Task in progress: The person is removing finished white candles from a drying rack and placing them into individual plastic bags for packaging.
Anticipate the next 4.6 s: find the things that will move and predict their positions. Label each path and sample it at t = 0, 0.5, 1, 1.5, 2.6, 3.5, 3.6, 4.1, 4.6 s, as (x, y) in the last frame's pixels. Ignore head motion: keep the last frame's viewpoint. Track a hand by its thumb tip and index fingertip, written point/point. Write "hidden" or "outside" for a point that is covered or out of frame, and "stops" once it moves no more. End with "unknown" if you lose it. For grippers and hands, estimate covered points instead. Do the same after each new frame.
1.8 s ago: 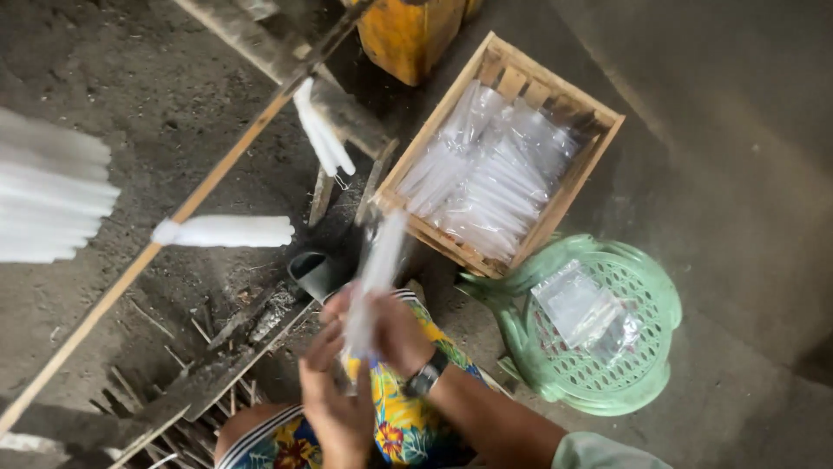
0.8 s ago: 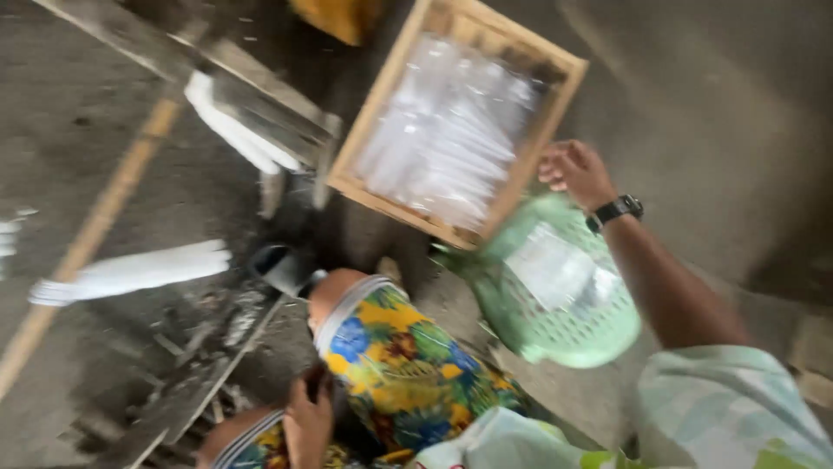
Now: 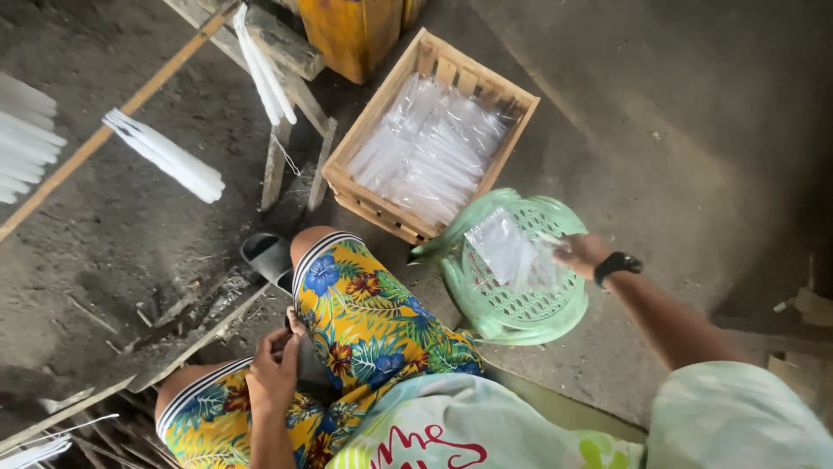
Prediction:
clear plastic bag: (544, 254) (564, 259) (536, 249) (243, 385) (209, 349) (227, 321) (231, 309) (235, 291) (323, 215)
left hand: (293, 339)/(287, 335) (293, 345)/(287, 338) (282, 343)/(269, 327) (246, 361)/(230, 341) (196, 358)/(187, 358) (221, 349)/(212, 337) (228, 345)/(215, 341) (230, 320)/(218, 347) (140, 221)/(124, 224)
right hand: (554, 253)/(557, 246) (581, 252)/(579, 254) (528, 237)/(521, 216) (245, 352)/(235, 347) (256, 324)/(253, 319) (248, 320)/(250, 328) (245, 326)/(244, 334) (235, 315)/(246, 309) (334, 201)/(320, 199)

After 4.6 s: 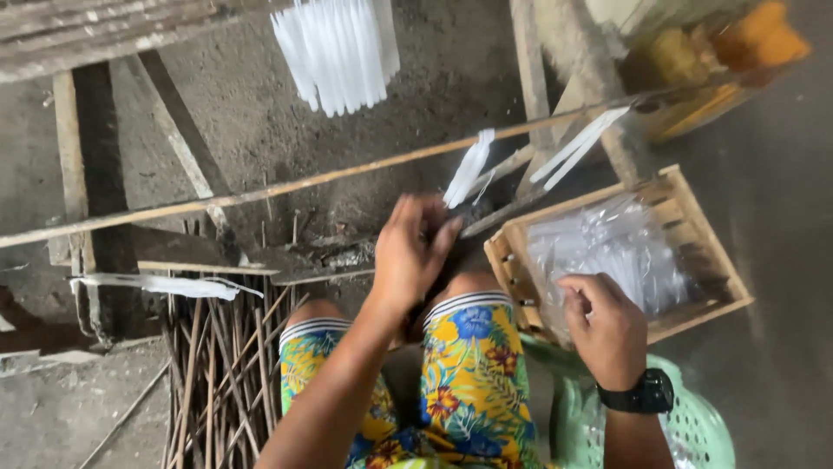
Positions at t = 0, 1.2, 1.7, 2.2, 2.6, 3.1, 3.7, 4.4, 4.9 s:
clear plastic bag: (553, 297) hidden (468, 186) (447, 178) (452, 178) (461, 176) (456, 176) (457, 160) (413, 177)
small bunch of white candles: (467, 171) (298, 250) (286, 287) (308, 267) (273, 256) (272, 227) (233, 265) outside outside
long thin wooden stick: (391, 162) (384, 181) (391, 186) (352, 191) (348, 177) (298, 176) (320, 184) (240, 216) (274, 286)
left hand: (455, 224)/(439, 216) (297, 219)/(320, 230) (270, 222)/(299, 245) (286, 198)/(297, 202) (279, 198)/(281, 176) (248, 178)/(245, 175) (190, 200)/(192, 192) outside outside
right hand: (571, 294)/(563, 285) (505, 166)/(498, 160) (473, 167)/(476, 170) (458, 167)/(455, 171) (468, 158)/(465, 162) (472, 152)/(466, 160) (473, 157)/(467, 164) (490, 151)/(472, 154) (441, 213)/(421, 224)

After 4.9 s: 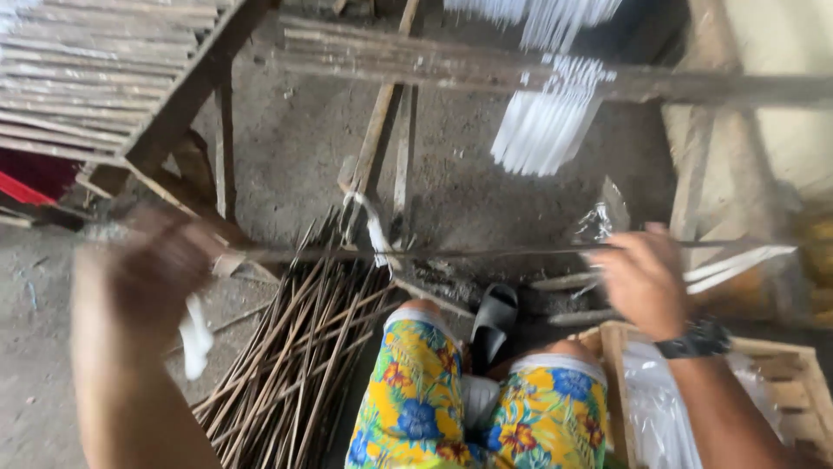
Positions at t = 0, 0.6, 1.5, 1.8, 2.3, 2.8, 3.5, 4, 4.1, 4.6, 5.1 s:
clear plastic bag: (603, 224) (373, 307) (550, 357) (545, 349) (518, 338) (502, 342) (505, 328) (490, 341) (499, 339) (612, 336) (756, 395)
small bunch of white candles: (194, 326) outside (450, 429) (489, 423) (502, 389) (484, 395) (486, 365) (489, 344) (507, 343) (611, 337) (754, 396)
left hand: (196, 253)/(192, 225) (294, 384)/(281, 398) (465, 350)/(474, 360) (507, 442)/(506, 440) (523, 396)/(526, 401) (503, 396)/(502, 401) (499, 356)/(501, 369) (495, 371)/(485, 328) (496, 355)/(501, 319) (579, 325)/(576, 335) (499, 375)/(492, 364)
right hand: (611, 259)/(594, 260) (361, 384)/(351, 368) (585, 360)/(577, 349) (571, 346)/(568, 340) (532, 330)/(531, 324) (511, 338)/(504, 330) (497, 336)/(490, 332) (503, 340)/(500, 333) (503, 336)/(503, 332) (616, 342)/(588, 323) (739, 390)/(733, 385)

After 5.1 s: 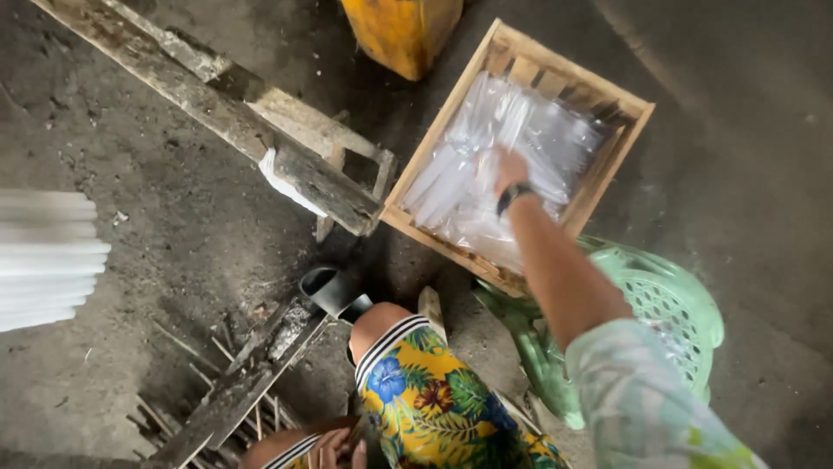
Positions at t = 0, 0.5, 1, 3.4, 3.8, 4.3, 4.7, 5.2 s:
clear plastic bag: hidden hidden hidden (663, 412) outside outside (227, 432) (202, 397)
left hand: (360, 437)/(347, 431) (250, 413)/(240, 401) outside outside outside outside outside outside
right hand: (494, 149)/(487, 150) (444, 266)/(429, 254) (358, 405)/(346, 399) (655, 386)/(629, 380) outside outside (190, 405)/(179, 406) (176, 363)/(174, 372)

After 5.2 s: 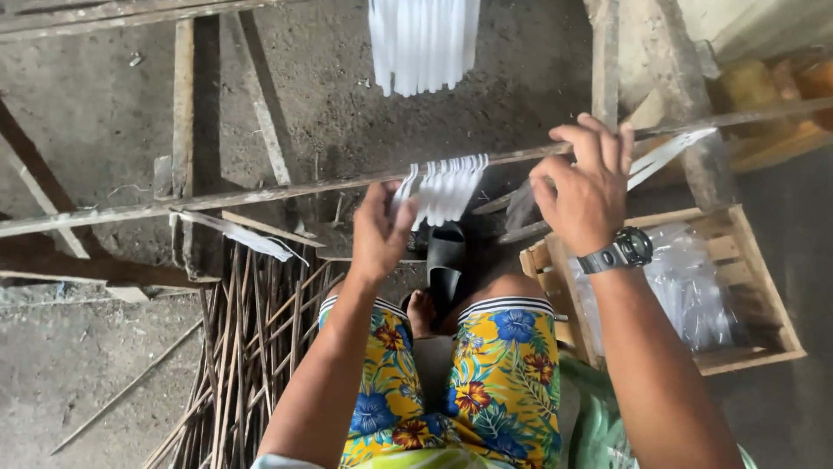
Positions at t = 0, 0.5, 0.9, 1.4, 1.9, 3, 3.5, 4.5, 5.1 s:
long thin wooden stick: (416, 171) (408, 173) (400, 173) (399, 174) (377, 174) (354, 160) (340, 134) (330, 159) (387, 163)
clear plastic bag: (521, 206) (502, 202) (517, 201) (516, 201) (507, 200) (379, 210) (398, 204) (372, 216) (424, 223)
small bunch of white candles: (411, 198) (415, 211) (416, 198) (419, 205) (344, 249) (303, 262) (2, 296) outside (361, 454)
large bunch of white candles: (454, 189) (454, 189) (454, 189) (454, 189) (454, 189) (437, 208) (466, 193) (455, 204) (478, 176)
left hand: (412, 205)/(401, 195) (429, 207)/(414, 204) (429, 200)/(415, 195) (430, 201)/(419, 200) (345, 215)/(339, 202) (290, 189)/(300, 196) outside outside (350, 375)/(350, 392)
right hand: (534, 177)/(543, 179) (535, 180)/(542, 180) (536, 180)/(541, 179) (535, 178)/(542, 180) (534, 184)/(543, 183) (403, 191)/(403, 191) (424, 172)/(422, 174) (410, 186)/(406, 190) (464, 231)/(463, 232)

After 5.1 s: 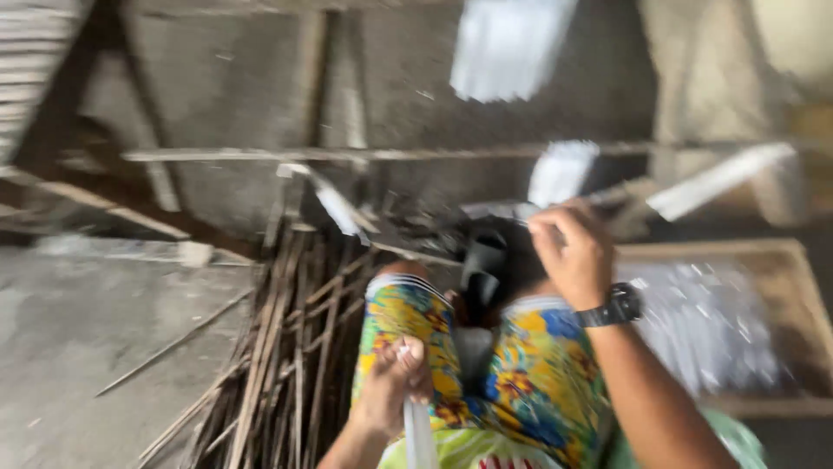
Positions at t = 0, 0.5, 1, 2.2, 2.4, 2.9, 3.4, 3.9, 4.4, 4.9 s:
clear plastic bag: (501, 212) (511, 286) (523, 292) (493, 278) (494, 281) (501, 276) (484, 294) (581, 287) (662, 302) (707, 290)
small bunch of white candles: (415, 417) (465, 314) (497, 292) (482, 355) (483, 350) (488, 319) (482, 302) (579, 289) (662, 302) (707, 290)
left hand: (414, 343)/(410, 359) (491, 320)/(486, 329) (525, 316)/(514, 310) (499, 379)/(495, 383) (502, 364)/(488, 377) (485, 306)/(491, 317) (459, 291)/(468, 298) (544, 310)/(545, 294) (552, 321)/(537, 318) (504, 276)/(492, 280)
right hand: (539, 223)/(537, 224) (531, 286)/(532, 313) (524, 292)/(512, 308) (508, 296)/(509, 294) (505, 299)/(500, 293) (504, 300)/(491, 293) (487, 302)/(480, 297) (577, 298)/(557, 283) (668, 298)/(668, 293) (661, 319)/(653, 317)

